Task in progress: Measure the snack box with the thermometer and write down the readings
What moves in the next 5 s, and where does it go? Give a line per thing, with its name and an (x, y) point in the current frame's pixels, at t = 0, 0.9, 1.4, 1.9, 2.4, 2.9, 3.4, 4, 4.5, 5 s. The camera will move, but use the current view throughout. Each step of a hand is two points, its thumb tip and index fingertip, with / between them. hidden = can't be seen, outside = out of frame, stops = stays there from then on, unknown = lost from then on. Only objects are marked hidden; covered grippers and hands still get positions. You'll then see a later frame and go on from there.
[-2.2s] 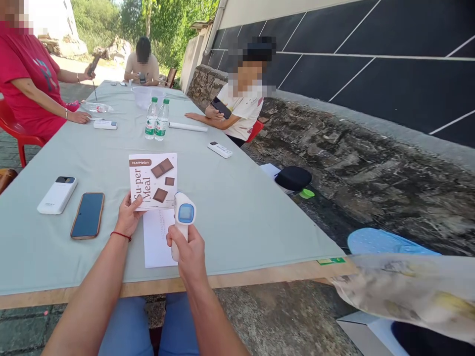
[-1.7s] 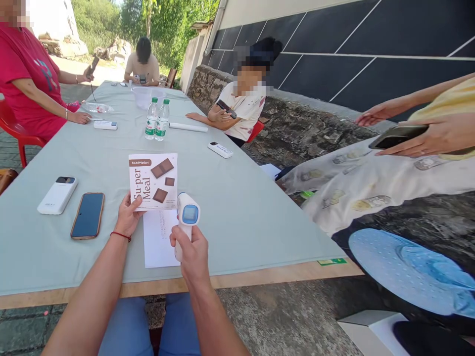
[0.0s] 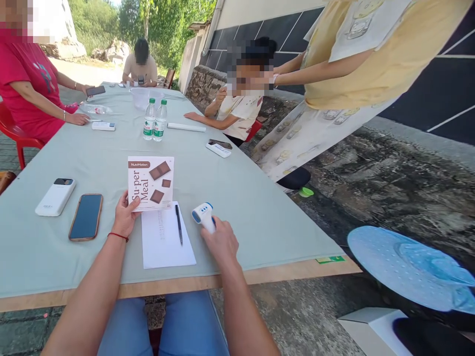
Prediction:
black pen: (179, 224) (204, 235) (191, 243) (188, 243) (189, 243) (189, 243) (191, 243) (193, 243) (191, 243) (190, 223)
right hand: (204, 228)/(208, 219) (181, 233)/(182, 236) (170, 243)/(169, 244) (169, 243)/(168, 245) (170, 243)/(168, 244) (171, 242)/(169, 244) (172, 242)/(170, 243) (173, 242)/(172, 243) (173, 242)/(172, 243) (180, 236)/(182, 232)

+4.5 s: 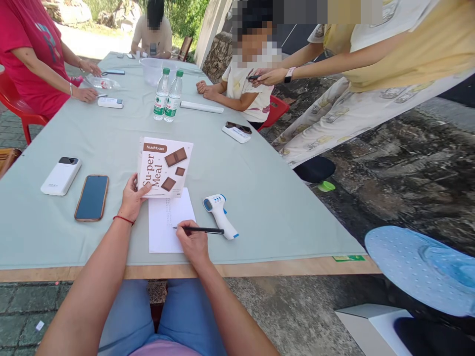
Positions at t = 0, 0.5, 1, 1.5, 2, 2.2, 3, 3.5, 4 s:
white Super Meal snack box: (164, 167) (151, 160) (151, 162) (153, 167) (160, 168) (163, 169) stops
white and blue infrared thermometer: (219, 215) (219, 215) (214, 207) (213, 190) (184, 173) stops
black pen: (199, 229) (198, 209) (180, 213) (180, 213) hidden hidden hidden hidden hidden
left hand: (152, 183)/(142, 172) (142, 178)/(140, 172) (140, 178)/(139, 171) (142, 180)/(137, 172) (147, 182)/(142, 171) (149, 183)/(146, 173) stops
right hand: (180, 227)/(178, 228) (187, 221)/(188, 218) (211, 215)/(218, 211) (197, 198)/(198, 201) (166, 185)/(169, 194) (167, 185)/(169, 193) stops

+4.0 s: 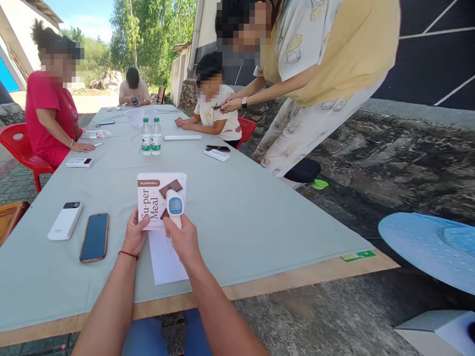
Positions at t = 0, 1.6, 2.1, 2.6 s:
white Super Meal snack box: (162, 201) (156, 199) stops
white and blue infrared thermometer: (174, 207) (194, 222) (190, 221) (196, 221)
right hand: (164, 217)/(165, 221) (174, 236)/(170, 229) (166, 237)/(163, 230) (177, 231)/(174, 230)

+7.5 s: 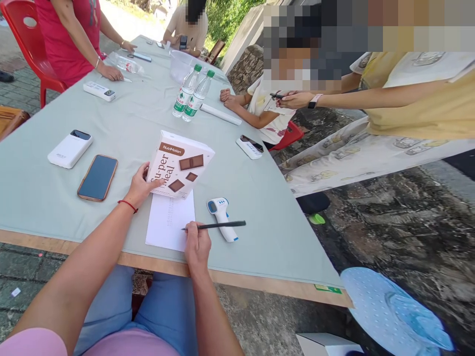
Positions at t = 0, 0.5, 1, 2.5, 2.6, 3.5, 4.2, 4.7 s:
white Super Meal snack box: (179, 166) (172, 160) (163, 154) (178, 167) stops
white and blue infrared thermometer: (222, 217) (220, 208) (240, 200) (197, 174) (197, 175) (198, 175) (199, 176) (200, 180)
black pen: (215, 225) (188, 216) stops
left hand: (166, 182)/(155, 163) (161, 172)/(152, 163) (156, 168)/(151, 165) (166, 178)/(157, 166) stops
right hand: (191, 222)/(187, 227) (204, 216)/(211, 214) (222, 209)/(219, 209) (179, 186)/(179, 192) (178, 186)/(179, 193) (179, 186)/(179, 194) (179, 187)/(178, 195) (177, 192)/(177, 197)

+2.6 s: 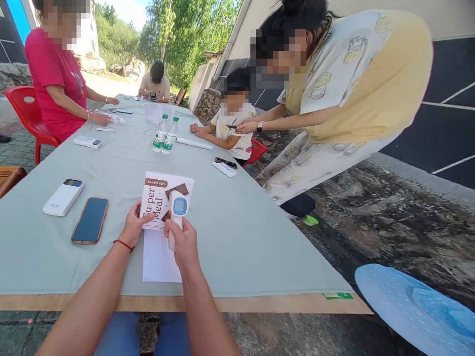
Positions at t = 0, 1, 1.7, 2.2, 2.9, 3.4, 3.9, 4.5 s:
white Super Meal snack box: (166, 201) (168, 200) (167, 201) (165, 200) (160, 196) stops
white and blue infrared thermometer: (177, 210) (179, 210) (179, 210) (180, 214) (186, 237) (197, 235) (211, 235) (220, 245)
right hand: (167, 220)/(169, 225) (167, 219)/(169, 227) (167, 220)/(169, 228) (166, 226)/(168, 230) (162, 261)/(163, 263) (172, 253)/(170, 255) (211, 245)/(213, 237) (185, 250)/(186, 258)

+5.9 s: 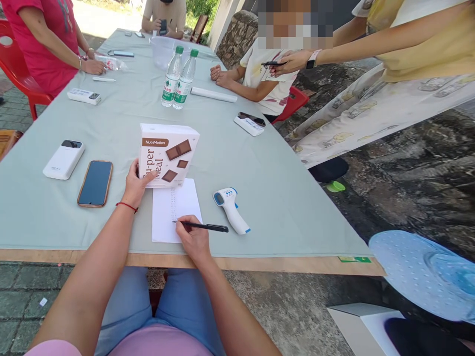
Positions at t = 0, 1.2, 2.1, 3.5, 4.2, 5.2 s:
white Super Meal snack box: (166, 156) (166, 157) (166, 156) (166, 157) (166, 157) (154, 151)
black pen: (201, 225) (201, 225) (203, 226) (204, 227) (205, 227) (175, 205)
left hand: (156, 172)/(145, 158) (155, 172)/(144, 157) (156, 172)/(145, 159) (156, 172)/(144, 158) (156, 172)/(145, 158) (147, 164)/(139, 160)
right hand: (178, 222)/(177, 224) (179, 224)/(177, 225) (181, 223)/(179, 224) (182, 223)/(180, 225) (183, 223)/(181, 225) (220, 210)/(232, 203)

